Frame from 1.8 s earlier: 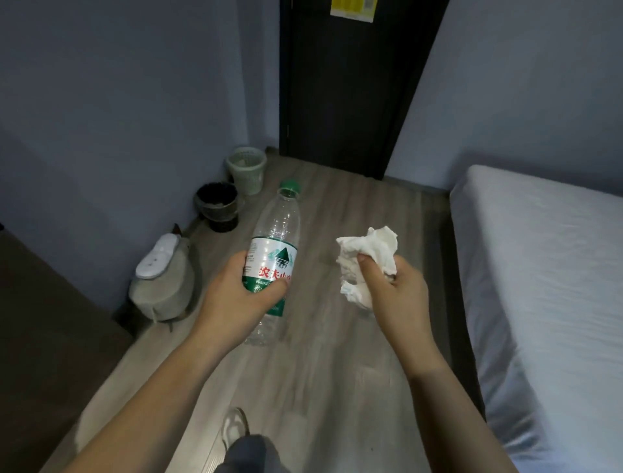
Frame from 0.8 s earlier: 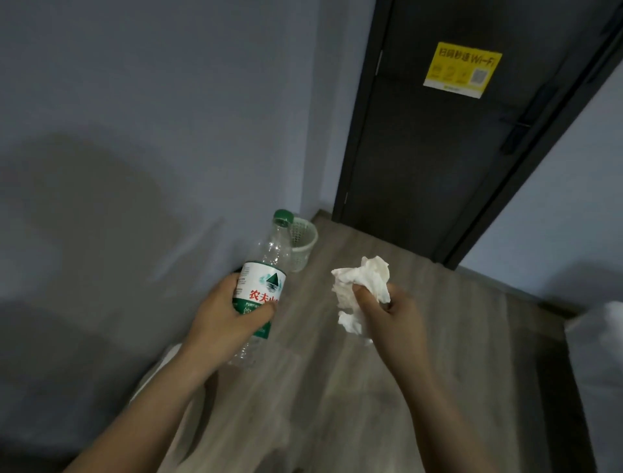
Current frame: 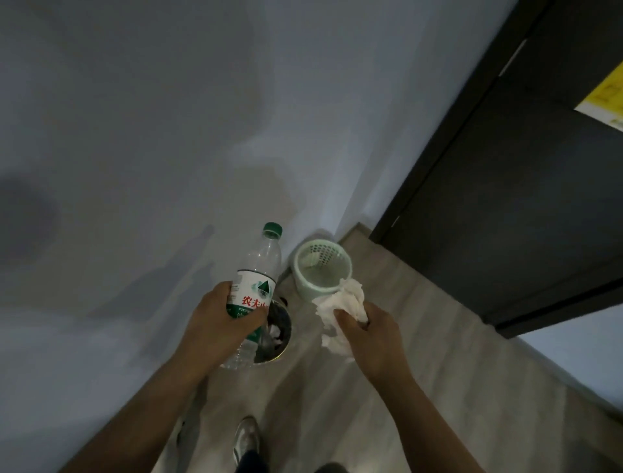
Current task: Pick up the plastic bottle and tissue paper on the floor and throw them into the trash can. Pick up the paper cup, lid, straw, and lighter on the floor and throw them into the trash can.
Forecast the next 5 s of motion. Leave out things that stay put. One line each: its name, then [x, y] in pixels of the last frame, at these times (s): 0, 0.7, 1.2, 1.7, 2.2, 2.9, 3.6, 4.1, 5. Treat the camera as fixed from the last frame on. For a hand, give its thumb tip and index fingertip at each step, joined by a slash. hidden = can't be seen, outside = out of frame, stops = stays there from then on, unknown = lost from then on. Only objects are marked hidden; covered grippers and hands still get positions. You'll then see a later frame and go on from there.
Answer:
clear plastic bottle with green cap: [252, 295] [242, 319] [241, 363] [239, 379] [255, 346] [313, 287] [313, 270] [313, 270] hidden
large crumpled white tissue: [340, 312] [295, 281] [273, 312] [259, 321] [265, 320] [265, 320] [265, 320] [265, 320] hidden
left hand: [265, 311]/[248, 294] [270, 287]/[248, 288] [258, 333]/[234, 340] [251, 353]/[230, 360] [267, 324]/[244, 324] [326, 269]/[311, 264] [334, 276]/[326, 264] [335, 203]/[326, 190] outside
right hand: [338, 311]/[337, 314] [299, 261]/[301, 262] [272, 297]/[274, 294] [261, 322]/[260, 310] [293, 304]/[289, 298] [353, 277]/[352, 271] [358, 266]/[358, 259] [366, 204]/[364, 194] outside

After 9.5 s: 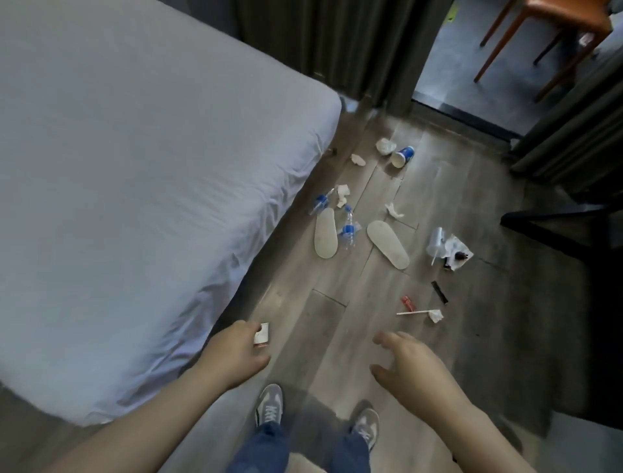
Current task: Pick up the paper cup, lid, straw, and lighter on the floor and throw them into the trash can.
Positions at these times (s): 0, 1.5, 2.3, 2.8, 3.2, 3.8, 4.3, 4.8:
white paper cup with red stripes: [261, 334] [288, 328] [366, 324] [374, 312] [373, 312] [373, 315] [368, 318] [367, 317]
white plastic straw: [414, 313] [414, 313] [414, 313] [414, 313] [414, 313] [400, 324] [395, 328] [395, 328]
black stick packet with orange ends: [439, 292] [439, 292] [439, 292] [439, 292] [436, 291] [414, 326] [409, 335] [409, 335]
small red wrapper: [408, 303] [408, 303] [408, 303] [408, 303] [408, 303] [408, 303] [407, 302] [421, 332]
small crumpled white tissue: [436, 315] [436, 315] [436, 315] [436, 315] [436, 315] [421, 340] [419, 344] [417, 349]
left hand: [268, 348]/[261, 338] [294, 326]/[286, 313] [370, 326]/[372, 303] [376, 319]/[375, 297] [374, 319]/[375, 298] [374, 321]/[376, 299] [368, 325]/[371, 303] [368, 325]/[371, 302]
right hand: [368, 360]/[368, 330] [323, 329]/[319, 316] [409, 333]/[414, 325] [428, 302]/[437, 296] [425, 297]/[437, 290] [415, 337]/[414, 329] [403, 304]/[413, 298] [418, 337]/[422, 324]

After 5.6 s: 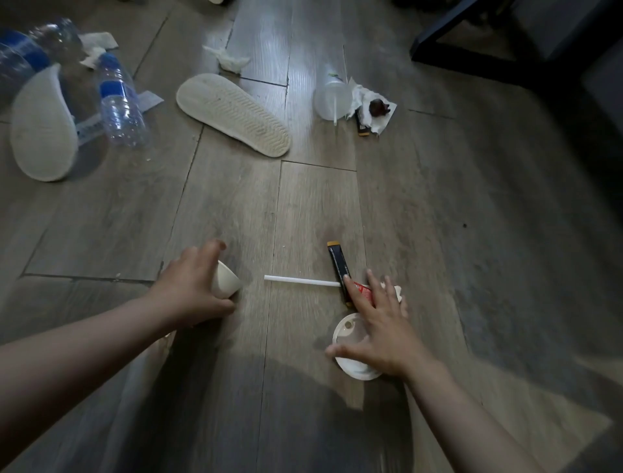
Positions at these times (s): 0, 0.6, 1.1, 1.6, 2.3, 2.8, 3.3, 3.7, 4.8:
round translucent plastic lid: [358, 347] [360, 351] [354, 336] [352, 342] [338, 336] [329, 335] [341, 336] [372, 347] [334, 311]
white plastic straw: [307, 282] [307, 282] [306, 278] [297, 296] [294, 294] [302, 280] [301, 288] [312, 307] [296, 294]
black stick packet with orange ends: [341, 269] [341, 269] [338, 287] [327, 295] [323, 290] [328, 285] [318, 296] [328, 306] [319, 287]
small red wrapper: [363, 294] [359, 311] [353, 306] [353, 308] hidden hidden hidden hidden hidden
small crumpled white tissue: [393, 294] [393, 310] hidden hidden [398, 343] [398, 343] [398, 343] hidden hidden
right hand: [327, 352]/[350, 272] [332, 368]/[344, 301] [327, 338]/[351, 283] [331, 313]/[351, 307] [315, 374]/[342, 281] [306, 358]/[328, 302] [322, 362]/[341, 304] [345, 368]/[379, 315] [308, 339]/[343, 287]

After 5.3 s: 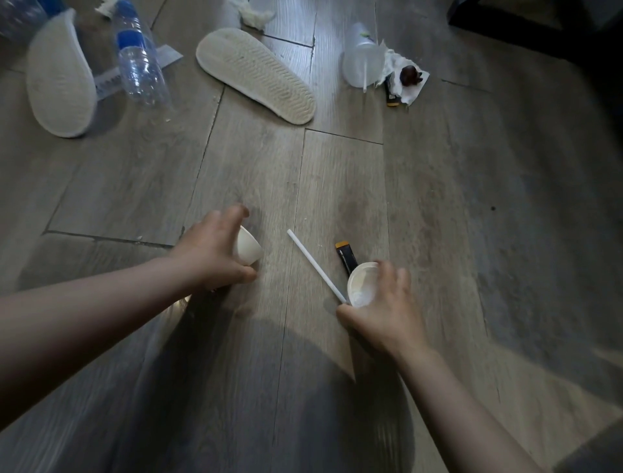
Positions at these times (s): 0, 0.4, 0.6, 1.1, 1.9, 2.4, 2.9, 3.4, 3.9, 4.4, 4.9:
white paper cup with red stripes: [242, 251] [240, 259] [230, 282] hidden hidden hidden hidden hidden hidden hidden hidden
round translucent plastic lid: [367, 286] [390, 299] [398, 334] outside hidden hidden hidden hidden hidden hidden hidden
white plastic straw: [317, 267] [324, 269] [334, 275] [334, 275] hidden hidden hidden hidden hidden hidden hidden
left hand: [254, 272]/[247, 211] [254, 278]/[248, 218] [253, 303]/[248, 235] unknown
right hand: [338, 303]/[371, 263] [362, 309]/[397, 265] [374, 332]/[413, 285] unknown

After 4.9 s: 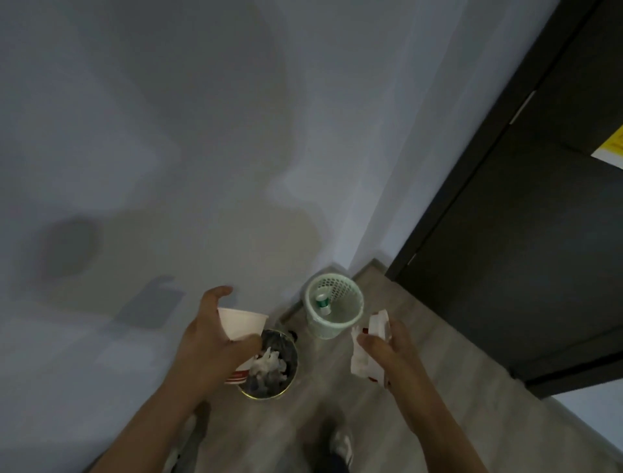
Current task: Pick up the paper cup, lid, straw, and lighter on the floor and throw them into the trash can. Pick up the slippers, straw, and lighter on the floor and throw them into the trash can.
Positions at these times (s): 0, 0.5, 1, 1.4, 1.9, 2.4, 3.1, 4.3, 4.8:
white paper cup with red stripes: [239, 341] [278, 303] [265, 335] [264, 334] hidden hidden hidden hidden hidden
round translucent plastic lid: [380, 336] [350, 284] [315, 315] [306, 338] [271, 365] [275, 363] [275, 363] hidden hidden
small red wrapper: [365, 332] hidden hidden hidden hidden [265, 356] [265, 356] hidden hidden
small crumpled white tissue: [363, 358] [354, 278] [309, 304] [299, 326] hidden hidden hidden hidden hidden
left hand: [256, 337]/[232, 289] [289, 292]/[253, 276] [277, 326]/[250, 330] [268, 341]/[255, 345] [247, 365]/[235, 363] [243, 355]/[228, 349] [242, 436]/[203, 431] unknown
right hand: [357, 333]/[373, 313] [343, 263]/[348, 247] [298, 298]/[302, 290] [287, 319]/[293, 310] [259, 348]/[270, 319] [274, 328]/[268, 323] [251, 368]/[224, 364] unknown

